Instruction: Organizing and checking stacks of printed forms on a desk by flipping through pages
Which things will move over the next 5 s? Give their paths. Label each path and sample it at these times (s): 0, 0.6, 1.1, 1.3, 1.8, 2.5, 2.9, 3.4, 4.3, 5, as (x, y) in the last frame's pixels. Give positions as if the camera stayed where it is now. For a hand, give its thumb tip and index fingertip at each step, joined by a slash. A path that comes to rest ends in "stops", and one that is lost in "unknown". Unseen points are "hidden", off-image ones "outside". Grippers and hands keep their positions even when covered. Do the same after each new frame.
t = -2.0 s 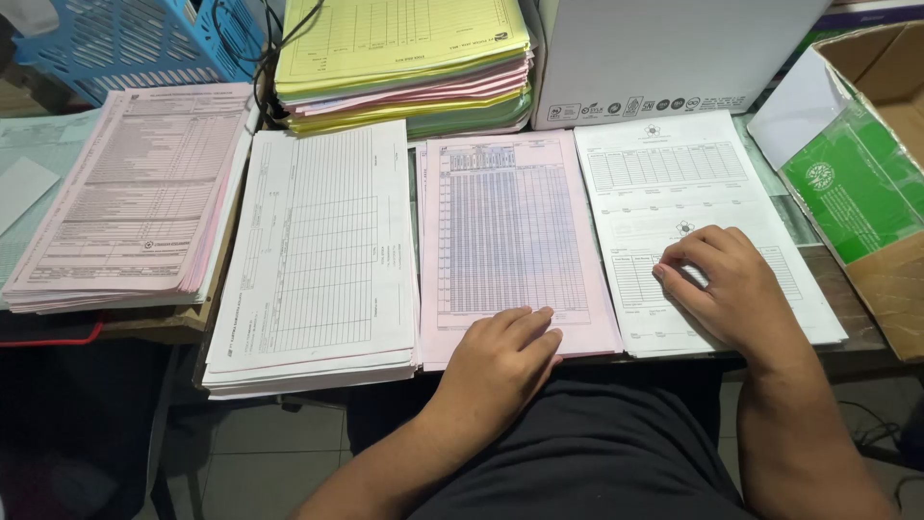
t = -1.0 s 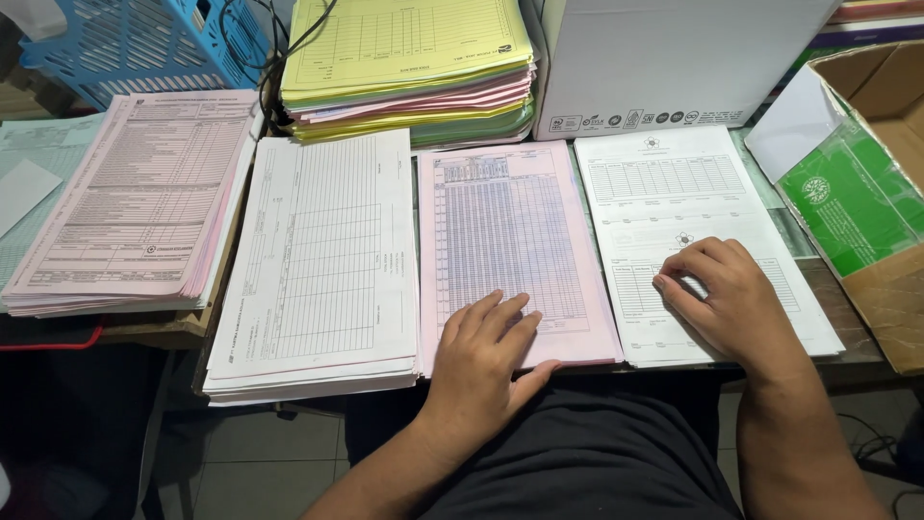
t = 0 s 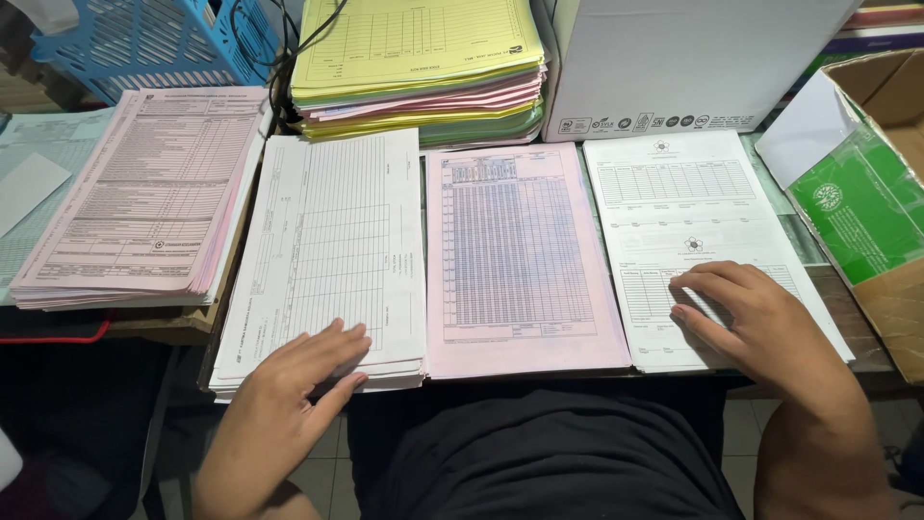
white ruled table form: (329, 246) (327, 247) (331, 252) (339, 240) (535, 304) (673, 248) (712, 238) stops
pink sectioned form: hidden hidden hidden (338, 252) (338, 252) (338, 252) (338, 252) (338, 252) (441, 231) (534, 247)
left hand: (364, 384)/(371, 337) (348, 377)/(352, 350) (351, 378)/(339, 338) (334, 343)/(338, 327) (573, 410)/(575, 422) (499, 401)/(492, 381) (410, 378)/(405, 342) (370, 388)/(372, 337) (490, 352)/(507, 335) (563, 380)/(566, 341)
right hand: (680, 312)/(673, 288) (683, 324)/(671, 291) (682, 326)/(670, 293) (690, 301)/(685, 279) (684, 331)/(632, 329) (769, 302)/(751, 276) (802, 283)/(813, 251) (775, 291)/(802, 250) (696, 271)/(703, 240) (699, 265)/(704, 237)

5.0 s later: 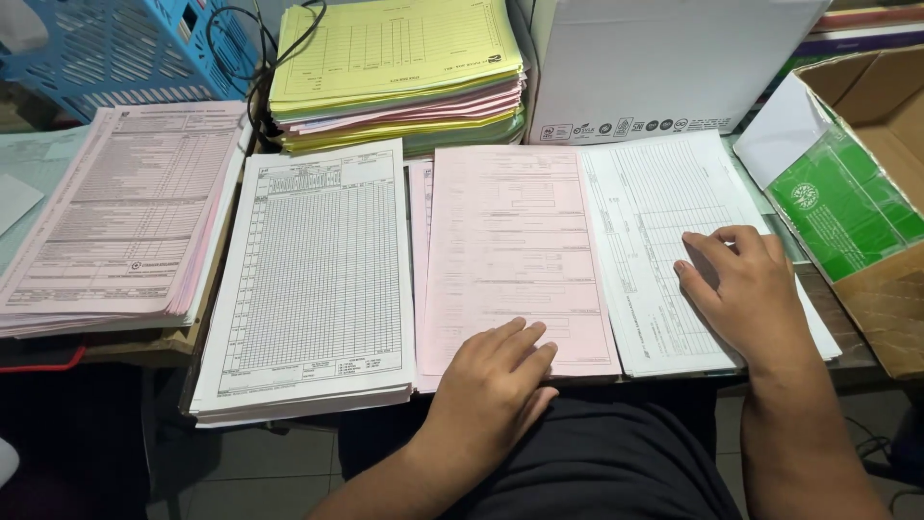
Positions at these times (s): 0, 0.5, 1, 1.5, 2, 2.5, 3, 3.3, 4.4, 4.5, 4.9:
pink sectioned form: (517, 256) (519, 267) (526, 277) (523, 264) (529, 264) (507, 255) stops
left hand: (551, 390)/(551, 350) (546, 373)/(545, 368) (559, 399)/(539, 397) (542, 383)/(550, 372) (560, 368)/(557, 370) (551, 359)/(544, 366) (531, 366)/(550, 372) (530, 363)/(548, 371) (544, 382)/(534, 344) stops

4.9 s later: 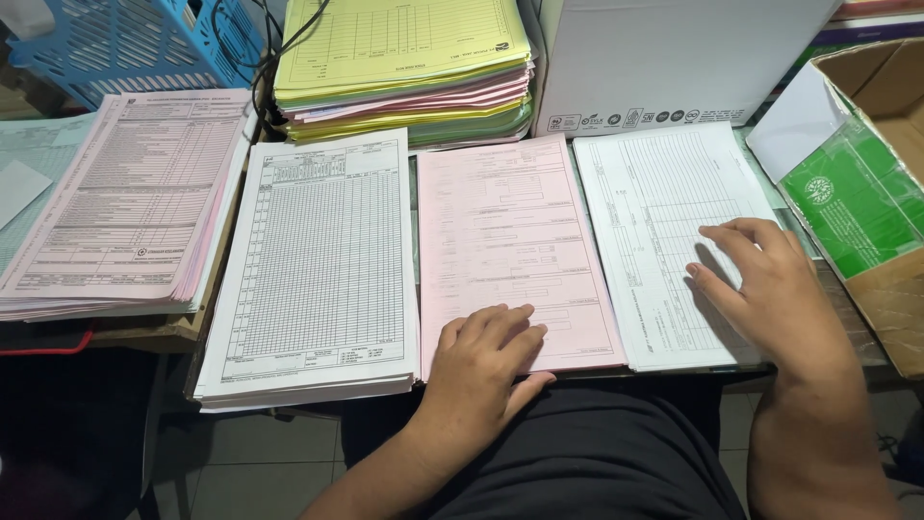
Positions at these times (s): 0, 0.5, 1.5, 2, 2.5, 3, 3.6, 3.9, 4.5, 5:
white grid chart form: (318, 257) (318, 257) (323, 260) (393, 256) (582, 264) (699, 239) (709, 237) (700, 240) stops
left hand: (551, 377)/(539, 332) (497, 434)/(515, 419) (322, 376)/(323, 366) (407, 372)/(445, 338) (547, 384)/(560, 362) (539, 386)/(546, 365) (540, 384)/(556, 361) (537, 391)/(551, 362) (533, 383)/(540, 358) (531, 380)/(540, 360)
right hand: (697, 271)/(703, 231) (594, 358)/(573, 337) (632, 333)/(607, 306) (621, 335)/(597, 288) (667, 318)/(661, 291) (833, 293)/(788, 269) (861, 298)/(842, 271) (823, 342)/(778, 303) (825, 351)/(774, 283) (821, 327)/(772, 320)

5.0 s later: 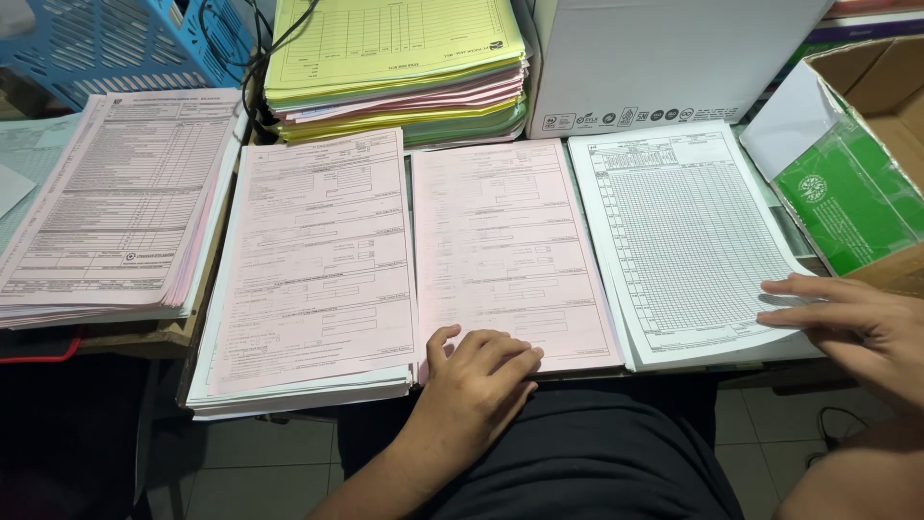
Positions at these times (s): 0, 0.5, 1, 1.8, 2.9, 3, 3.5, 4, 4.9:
pink sectioned form: (318, 257) (318, 257) (318, 257) (317, 268) (517, 266) (526, 256) (505, 257) stops
left hand: (529, 381)/(538, 361) (528, 382)/(539, 360) (502, 408)/(511, 385) (331, 400)/(336, 352) (555, 368)/(566, 362) (564, 371)/(574, 368) (550, 355)/(561, 352) (531, 369)/(545, 355) (549, 386)/(546, 368)
right hand: (810, 324)/(763, 317) (769, 340)/(759, 287) (675, 328)/(663, 276) (662, 281)/(663, 226) (656, 285)/(637, 247) (654, 287)/(632, 260) (653, 287)/(630, 269) (656, 288)/(634, 267) (648, 296)/(639, 266)

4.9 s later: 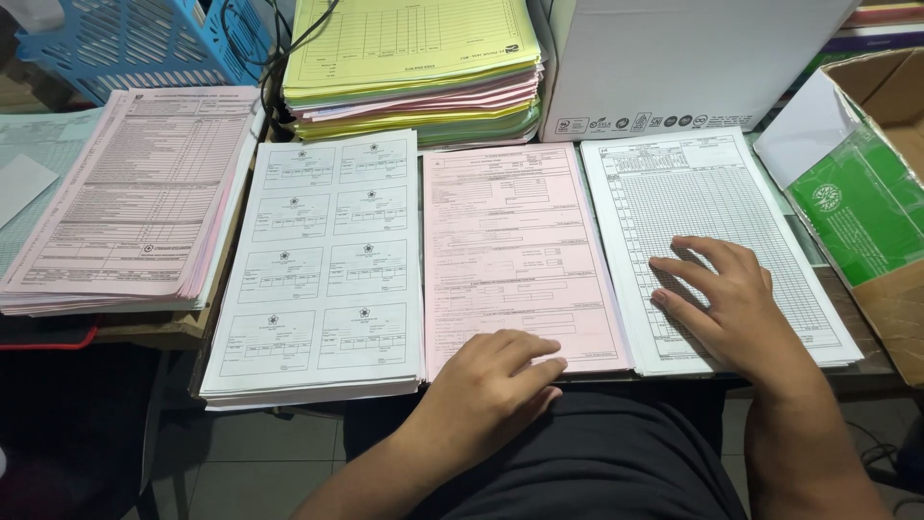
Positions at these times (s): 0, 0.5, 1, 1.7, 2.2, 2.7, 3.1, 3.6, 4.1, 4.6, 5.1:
white sheet of eight printed slips: (323, 257) (323, 257) (323, 257) (328, 255) (327, 251) (328, 252) (337, 249) (453, 263) (705, 239) (695, 216) (671, 244)
pale pink form with boxed fields: hidden hidden hidden hidden hidden (364, 316) (359, 297) (347, 258) stops
left hand: (558, 386)/(556, 368) (367, 392)/(371, 374) (350, 394)/(360, 364) (343, 380)/(345, 358) (340, 372)/(341, 365) (320, 360)/(326, 317) (351, 363)/(348, 325) (530, 392)/(534, 385) (429, 360)/(438, 339) (546, 415)/(564, 406) (539, 371)/(552, 360)
right hand: (660, 299)/(651, 269) (660, 301)/(651, 278) (656, 301)/(644, 277) (705, 289)/(694, 254) (707, 290)/(703, 258) (711, 295)/(705, 266) (708, 295)/(706, 264) (576, 381)/(555, 342) (809, 297)/(816, 286) (839, 303)/(836, 294) (741, 341)/(711, 312)

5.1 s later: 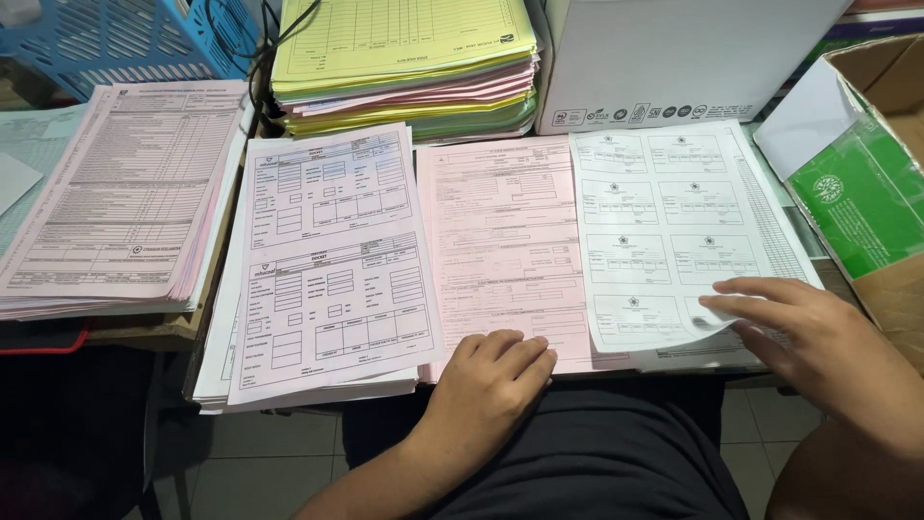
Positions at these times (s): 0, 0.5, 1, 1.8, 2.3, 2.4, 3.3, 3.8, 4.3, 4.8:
white sheet of eight printed slips: (666, 235) (687, 226) (684, 233) (691, 228) (691, 236) stops
left hand: (534, 365)/(547, 354) (540, 372)/(537, 355) (538, 372)/(533, 351) (538, 374)/(536, 353) (539, 375)/(536, 352) (539, 376)/(536, 353) (543, 380)/(533, 349) (540, 371)/(535, 352) (450, 389)/(455, 361) (376, 375)/(393, 334)
right hand: (736, 332)/(706, 303) (807, 313)/(765, 295) (802, 321)/(765, 302) (803, 319)/(765, 298) (751, 358)/(756, 310) (747, 359)/(756, 318) (622, 315)/(610, 297) (628, 306)/(612, 298) (634, 309)/(611, 297) (659, 311)/(632, 302)

